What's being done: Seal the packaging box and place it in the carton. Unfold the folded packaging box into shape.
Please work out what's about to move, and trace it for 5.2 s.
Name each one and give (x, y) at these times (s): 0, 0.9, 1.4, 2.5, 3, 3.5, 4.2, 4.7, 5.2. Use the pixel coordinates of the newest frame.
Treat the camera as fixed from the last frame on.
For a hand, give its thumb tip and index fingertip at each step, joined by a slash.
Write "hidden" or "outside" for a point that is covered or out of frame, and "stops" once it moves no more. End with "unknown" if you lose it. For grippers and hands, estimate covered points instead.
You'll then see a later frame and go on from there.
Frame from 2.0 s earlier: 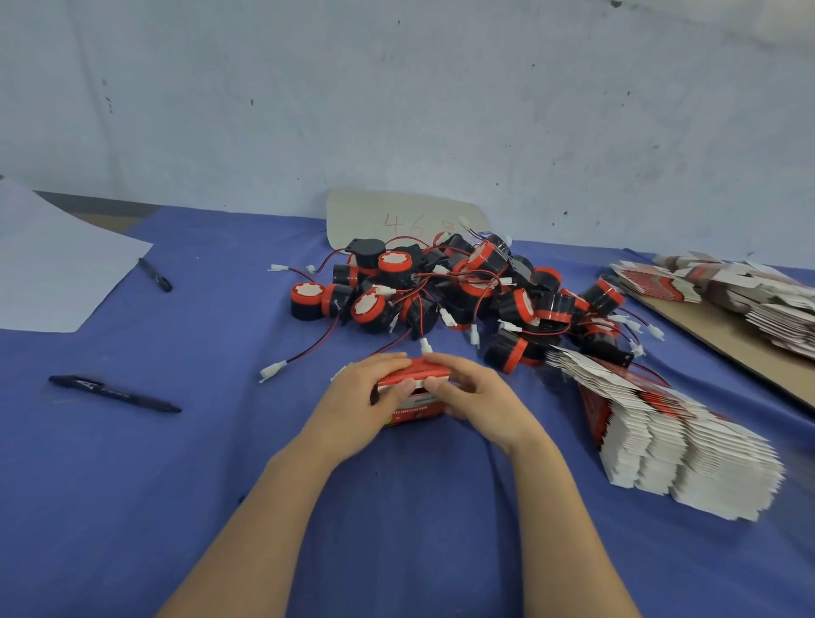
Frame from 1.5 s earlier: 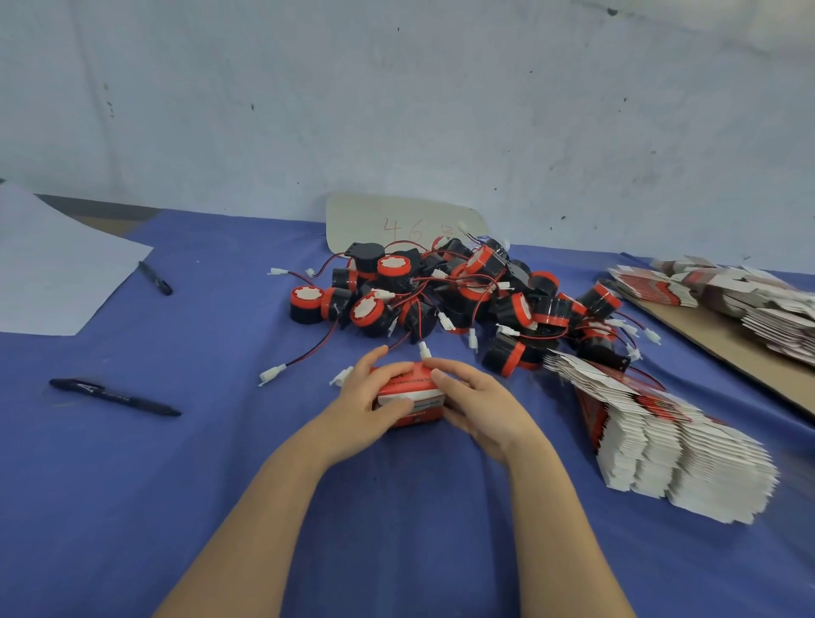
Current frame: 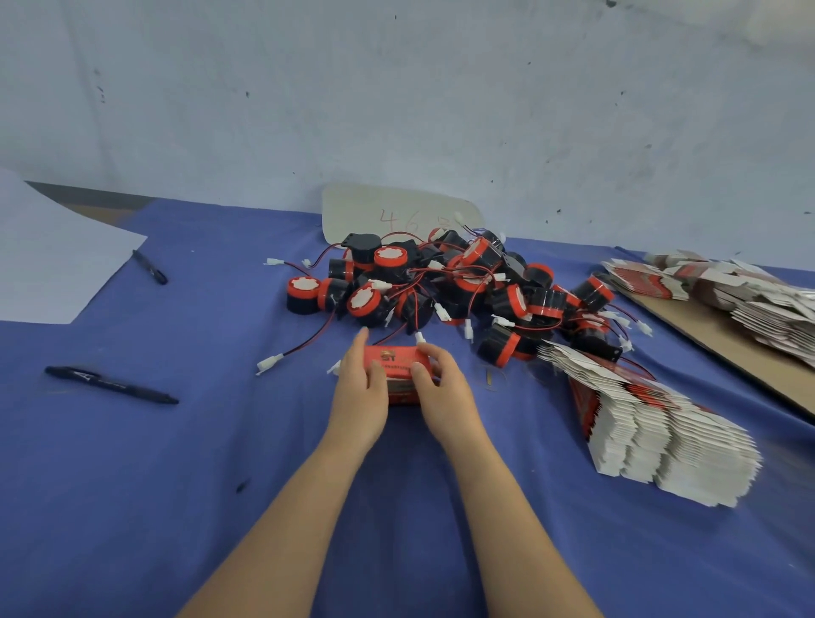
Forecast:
red packaging box: (397, 372) outside hidden hidden hidden hidden hidden hidden hidden
red and white packaging box: hidden (708, 400) (708, 400) (632, 292) (399, 296) (362, 325) (382, 323) (374, 344) (390, 343)
left hand: (374, 357)/(368, 324) outside outside (570, 292)/(550, 256) (363, 261)/(339, 252) (353, 311)/(319, 298) (352, 324)/(345, 288) (331, 307)/(353, 291) (344, 315)/(362, 291)
right hand: (415, 360)/(417, 339) outside outside (651, 339)/(658, 327) (448, 292)/(445, 286) (409, 316)/(420, 290) (411, 315)/(397, 297) (398, 322)/(390, 301) (412, 338)/(412, 301)

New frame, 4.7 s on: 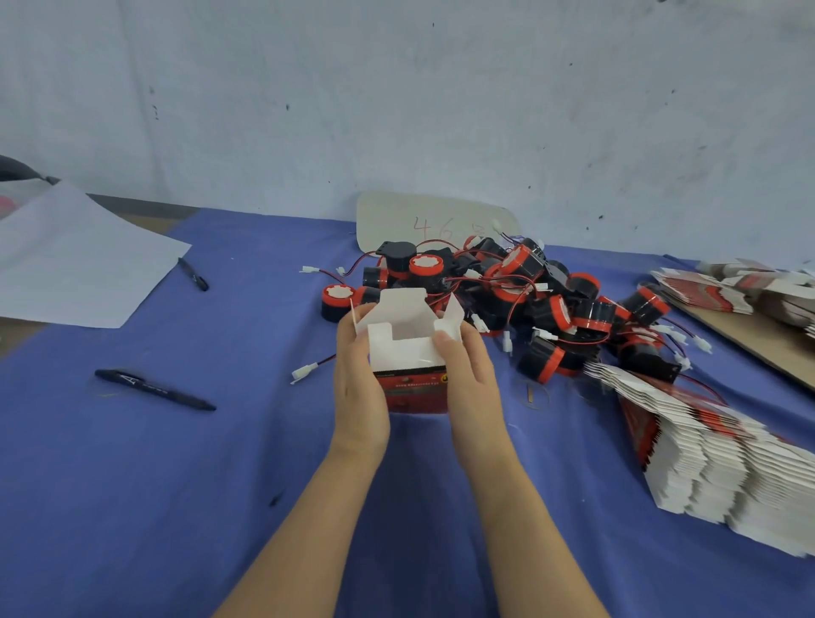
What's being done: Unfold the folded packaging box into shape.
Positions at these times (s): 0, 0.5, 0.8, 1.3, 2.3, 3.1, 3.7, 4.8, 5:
red and white packaging box: (410, 357) (427, 356) (427, 359) (418, 365) (421, 388) (411, 323) (430, 369) (426, 351) (417, 360)
left hand: (368, 318)/(389, 301) (381, 326)/(400, 302) (392, 321)/(411, 309) (388, 363)/(404, 318) (366, 316)/(408, 328) (352, 310)/(378, 300) (403, 347)/(406, 354) (437, 342)/(415, 316) (401, 324)/(404, 317)
right hand: (436, 334)/(428, 312) (450, 352)/(450, 312) (454, 358)/(460, 320) (432, 365)/(437, 335) (412, 360)/(400, 351) (459, 344)/(448, 326) (471, 352)/(466, 377) (440, 358)/(469, 322) (491, 319)/(449, 342)

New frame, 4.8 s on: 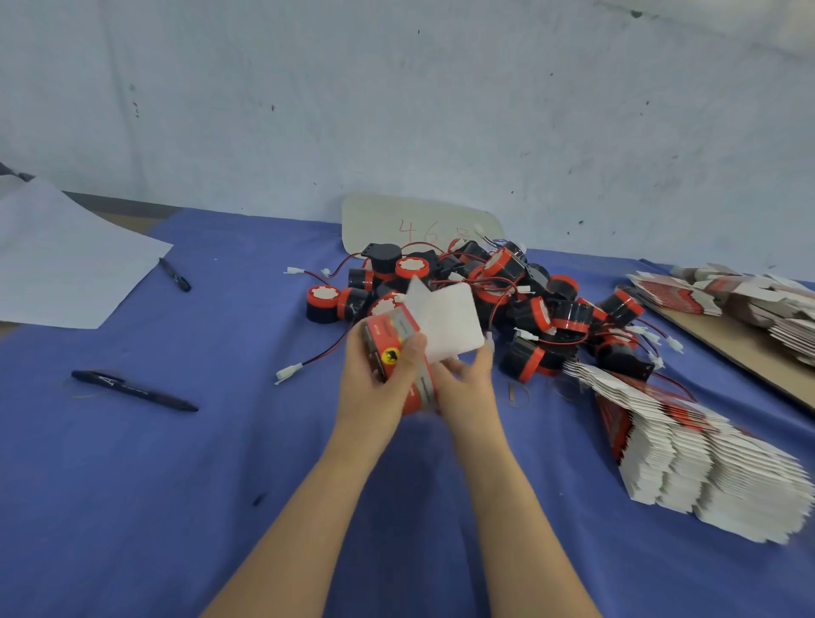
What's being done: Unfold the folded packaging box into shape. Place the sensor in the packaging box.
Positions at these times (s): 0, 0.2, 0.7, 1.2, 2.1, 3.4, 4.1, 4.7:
red and white packaging box: (410, 350) (401, 359) (402, 367) (377, 357) (327, 318) (415, 387) (413, 389) (420, 383)
black and red wired sensor: hidden hidden hidden hidden (395, 366) (413, 366) (407, 372) (409, 382)
left hand: (421, 340)/(399, 316) (386, 323)/(389, 317) (361, 307)/(412, 310) (328, 306)/(378, 306) (282, 317)/(319, 312) (411, 415)/(401, 375) (413, 410)/(407, 381) (412, 374)/(391, 377)
right hand: (424, 357)/(453, 323) (474, 319)/(433, 341) (439, 338)/(411, 373) (434, 341)/(409, 375) (440, 388)/(459, 378) (433, 351)/(407, 338) (385, 373)/(417, 364) (471, 357)/(463, 362)

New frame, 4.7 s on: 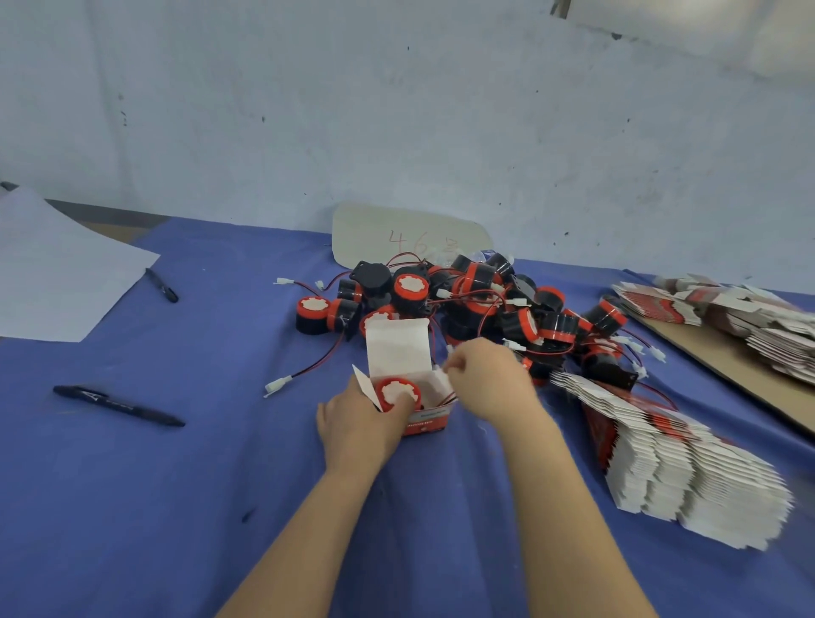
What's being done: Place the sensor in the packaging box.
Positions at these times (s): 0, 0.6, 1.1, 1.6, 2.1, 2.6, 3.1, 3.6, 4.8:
left hand: (402, 386)/(381, 389) (398, 387)/(380, 384) (403, 384)/(380, 383) (404, 387)/(383, 383) (404, 384)/(383, 386) (405, 385)/(382, 384) (404, 384)/(378, 382) (422, 388)/(411, 375) (417, 398)/(411, 369)
right hand: (460, 369)/(452, 374) (415, 392)/(397, 391) (408, 362)/(419, 351) (455, 355)/(427, 339) (410, 370)/(407, 354) (436, 378)/(419, 380) (435, 379)/(419, 376) (445, 369)/(425, 352) (429, 400)/(422, 369)

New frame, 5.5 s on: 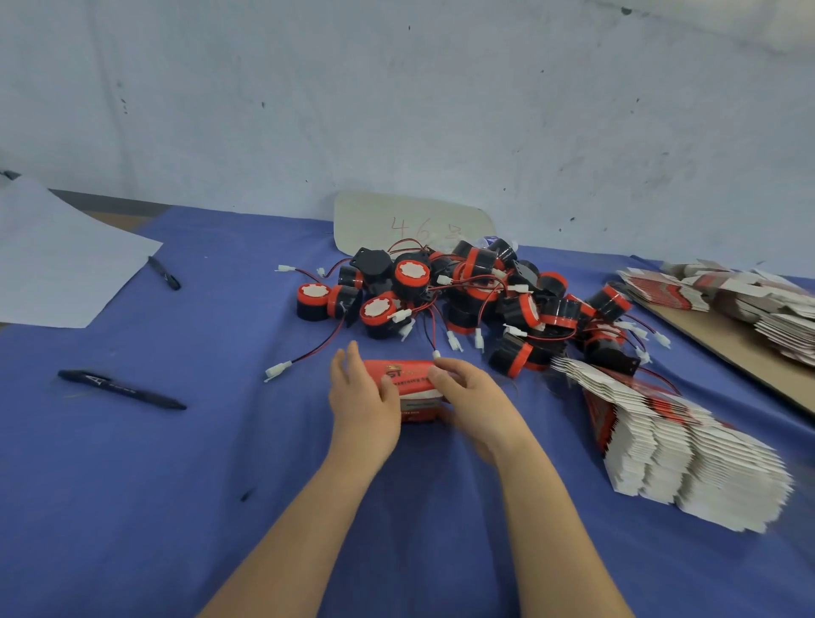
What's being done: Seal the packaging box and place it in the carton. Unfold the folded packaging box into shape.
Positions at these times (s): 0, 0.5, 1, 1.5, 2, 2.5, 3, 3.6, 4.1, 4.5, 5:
red and white packaging box: (407, 389) (400, 387) (678, 316) hidden hidden hidden hidden hidden hidden hidden hidden
red and white packaging box: hidden hidden hidden (655, 398) (655, 398) (643, 390) (665, 359) (638, 341) (530, 280) (404, 292) (389, 326)
left hand: (380, 371)/(354, 338) (398, 377)/(353, 347) (634, 294)/(618, 264) outside (616, 362)/(580, 359) (614, 385)/(583, 385) (602, 342)/(621, 346) (631, 334)/(645, 353) (457, 265)/(462, 264) (389, 291)/(359, 268) (396, 328)/(332, 296)
right hand: (428, 366)/(423, 359) (427, 376)/(422, 358) (723, 322)/(744, 291) unknown

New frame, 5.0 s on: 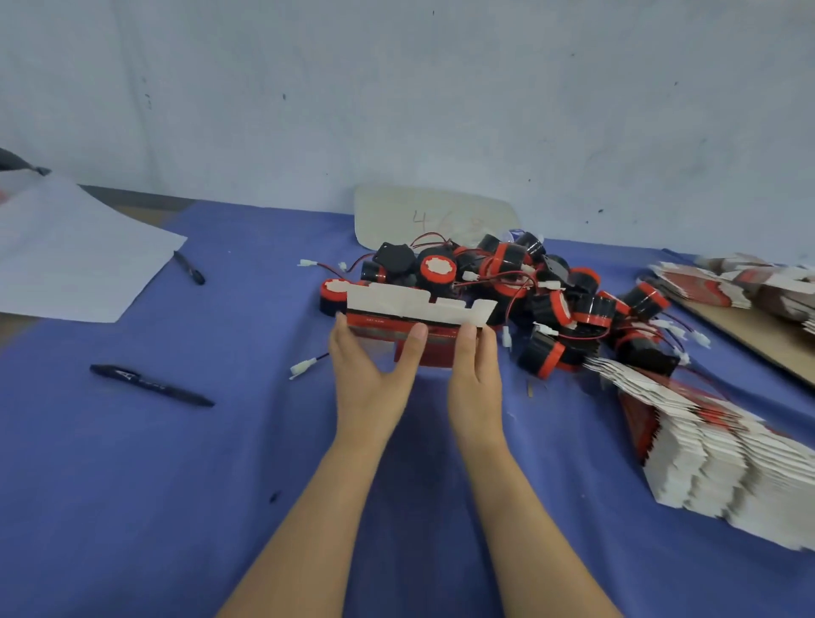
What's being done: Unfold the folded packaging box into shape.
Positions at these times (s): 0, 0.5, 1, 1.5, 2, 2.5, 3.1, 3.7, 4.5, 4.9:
red and white packaging box: (416, 325) (414, 338) (398, 324) (433, 318) (436, 347) (434, 345) (445, 344) (439, 346) (434, 357) (411, 361)
left hand: (426, 327)/(357, 293) (423, 332)/(368, 309) (373, 313)/(362, 323) (408, 320)/(422, 297) (403, 315)/(419, 296) (407, 310)/(423, 299) (423, 321)/(424, 304) (411, 326)/(426, 281) (404, 346)/(374, 285) (391, 337)/(395, 300)
right hand: (464, 325)/(453, 308) (480, 328)/(452, 313) (441, 329)/(448, 296) (449, 321)/(450, 292) (456, 339)/(462, 297) (456, 324)/(455, 316) (468, 349)/(475, 314) (464, 355)/(459, 319) (453, 360)/(446, 316) (409, 348)/(392, 333)

